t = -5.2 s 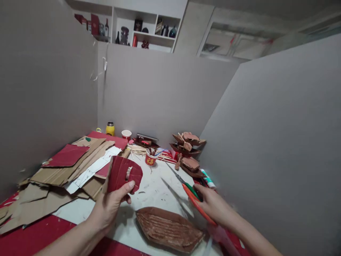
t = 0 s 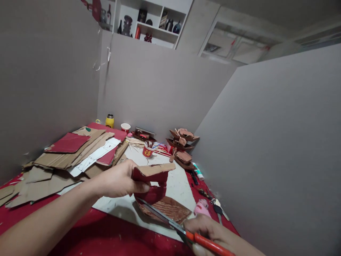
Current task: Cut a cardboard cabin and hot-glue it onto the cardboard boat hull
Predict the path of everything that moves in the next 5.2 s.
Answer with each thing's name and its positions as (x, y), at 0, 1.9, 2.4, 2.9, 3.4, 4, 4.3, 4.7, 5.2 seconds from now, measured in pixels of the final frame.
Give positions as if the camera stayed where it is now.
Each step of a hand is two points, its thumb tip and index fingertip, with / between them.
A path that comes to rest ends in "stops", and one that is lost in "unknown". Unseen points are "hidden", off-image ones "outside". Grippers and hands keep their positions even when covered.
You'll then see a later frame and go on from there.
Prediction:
red and tan cardboard cabin piece: (152, 178) (139, 163) (144, 174) (133, 158) (145, 168) (148, 171) (138, 163) (139, 163) (148, 166)
scissors with green and orange handles: (181, 230) hidden hidden (186, 211) (180, 206) (179, 208) (184, 209) (180, 216) (180, 211)
left hand: (148, 193)/(142, 192) (145, 179)/(135, 179) (143, 190)/(146, 184) (144, 171)/(138, 180) (154, 174)/(155, 185) (160, 176)/(159, 187) (149, 169)/(149, 177) (151, 169)/(151, 178) (162, 172)/(161, 186)

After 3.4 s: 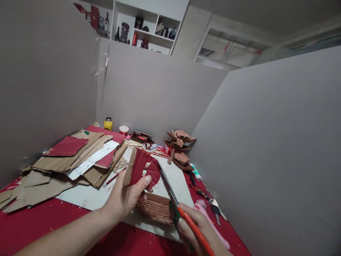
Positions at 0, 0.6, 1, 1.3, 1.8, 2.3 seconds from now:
red and tan cardboard cabin piece: (142, 169) (145, 171) (135, 164) (136, 164) (145, 167) (146, 167)
scissors with green and orange handles: (177, 206) (176, 208) (181, 209) (177, 215) (177, 211) (177, 207)
left hand: (151, 174)/(151, 186) (157, 176)/(155, 187) (145, 170)/(146, 178) (148, 169)/(148, 179) (158, 172)/(157, 186) (158, 170)/(157, 180)
right hand: (174, 218)/(167, 218) (172, 217)/(163, 218) (179, 222)/(168, 216) (174, 227)/(162, 207) (174, 219)/(160, 208) (169, 214)/(161, 206)

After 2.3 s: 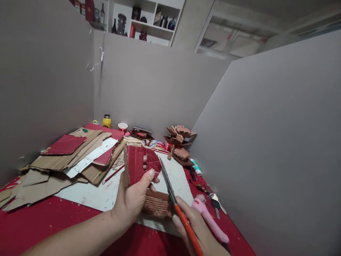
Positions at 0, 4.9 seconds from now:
red and tan cardboard cabin piece: (142, 164) (140, 181)
scissors with green and orange handles: (174, 203) (166, 227)
left hand: (154, 167)/(154, 176) (133, 193)/(126, 192)
right hand: (167, 210)/(159, 202) (165, 239)/(184, 246)

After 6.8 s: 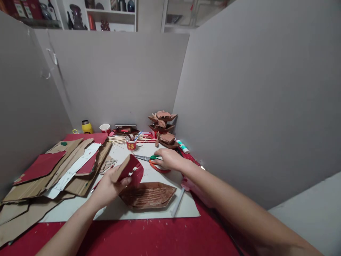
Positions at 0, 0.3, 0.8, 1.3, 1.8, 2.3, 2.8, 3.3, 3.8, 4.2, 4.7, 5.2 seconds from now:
red and tan cardboard cabin piece: (131, 171) (143, 181) (150, 191) (151, 194) (150, 182) (148, 187) (147, 191) (144, 190) (143, 190) (143, 192) (141, 189) (141, 188)
left hand: (133, 178)/(134, 171) (143, 185)/(147, 182) (134, 205)/(148, 196) (144, 198)/(142, 180) (139, 184)/(143, 176) (134, 193)/(141, 187) (133, 196)/(135, 194) (133, 188)/(134, 181) (133, 195)/(135, 179) (133, 199)/(134, 180) (134, 194)/(129, 193) (131, 192)/(128, 194)
right hand: (153, 161)/(153, 158) (152, 177)/(147, 177) (159, 184)/(154, 186) (158, 183)/(156, 186) (157, 184)/(157, 185) (158, 188)/(154, 187) (158, 191)/(152, 188) (155, 187)/(152, 185) (153, 190)/(151, 189) (155, 189)/(150, 188) (152, 190)/(148, 188) (152, 190)/(148, 185)

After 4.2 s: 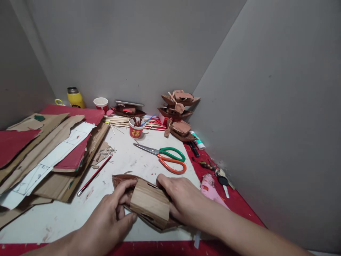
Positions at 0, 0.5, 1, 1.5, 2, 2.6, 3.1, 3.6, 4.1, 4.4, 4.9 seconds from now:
red and tan cardboard cabin piece: (150, 203) (148, 200) (148, 196) (148, 196) (146, 197) (146, 199) (156, 218) (158, 223) (151, 212) (151, 210) (150, 214)
brown cardboard boat hull: (147, 204) (147, 204) (147, 204) (147, 204) (147, 204) (149, 203) (155, 221) (158, 224) (153, 213) (157, 216) (154, 216)
left hand: (137, 215)/(137, 184) (138, 210)/(131, 207) (133, 202)/(129, 205) (131, 207)/(132, 208) (127, 205)/(124, 210) (125, 212)/(124, 212) (132, 221)/(140, 231) (138, 230)/(140, 243) (138, 221)/(138, 225) (131, 217)/(130, 227) (128, 224)/(130, 231)
right hand: (166, 200)/(161, 197) (162, 200)/(157, 197) (161, 198)/(157, 192) (159, 201)/(154, 191) (161, 196)/(153, 189) (157, 196)/(155, 196) (167, 208)/(168, 212) (169, 214)/(169, 219) (163, 207)/(161, 209) (162, 207)/(162, 209) (163, 210)/(163, 211)

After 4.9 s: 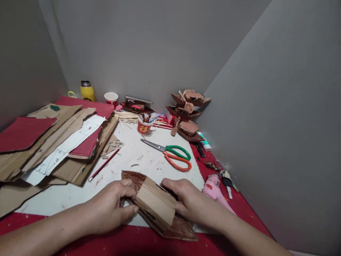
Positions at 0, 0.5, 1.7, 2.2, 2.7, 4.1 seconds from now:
red and tan cardboard cabin piece: (156, 203) (157, 213) (149, 202) (148, 178) (149, 165) (158, 175)
brown cardboard boat hull: (157, 207) (157, 217) (144, 207) (142, 191) (143, 188) (138, 195)
pink hot glue gun: (215, 191) (215, 191) (218, 193) (220, 193) (233, 216) hidden
left hand: (135, 209)/(138, 215) (125, 193)/(129, 188) (135, 191)/(136, 202) (135, 183)/(138, 187) (142, 173)/(137, 185) (136, 175)/(138, 175)
right hand: (168, 201)/(168, 202) (169, 206)/(166, 209) (217, 193)/(213, 181) (224, 199)/(222, 188) (215, 222)/(201, 215) unknown

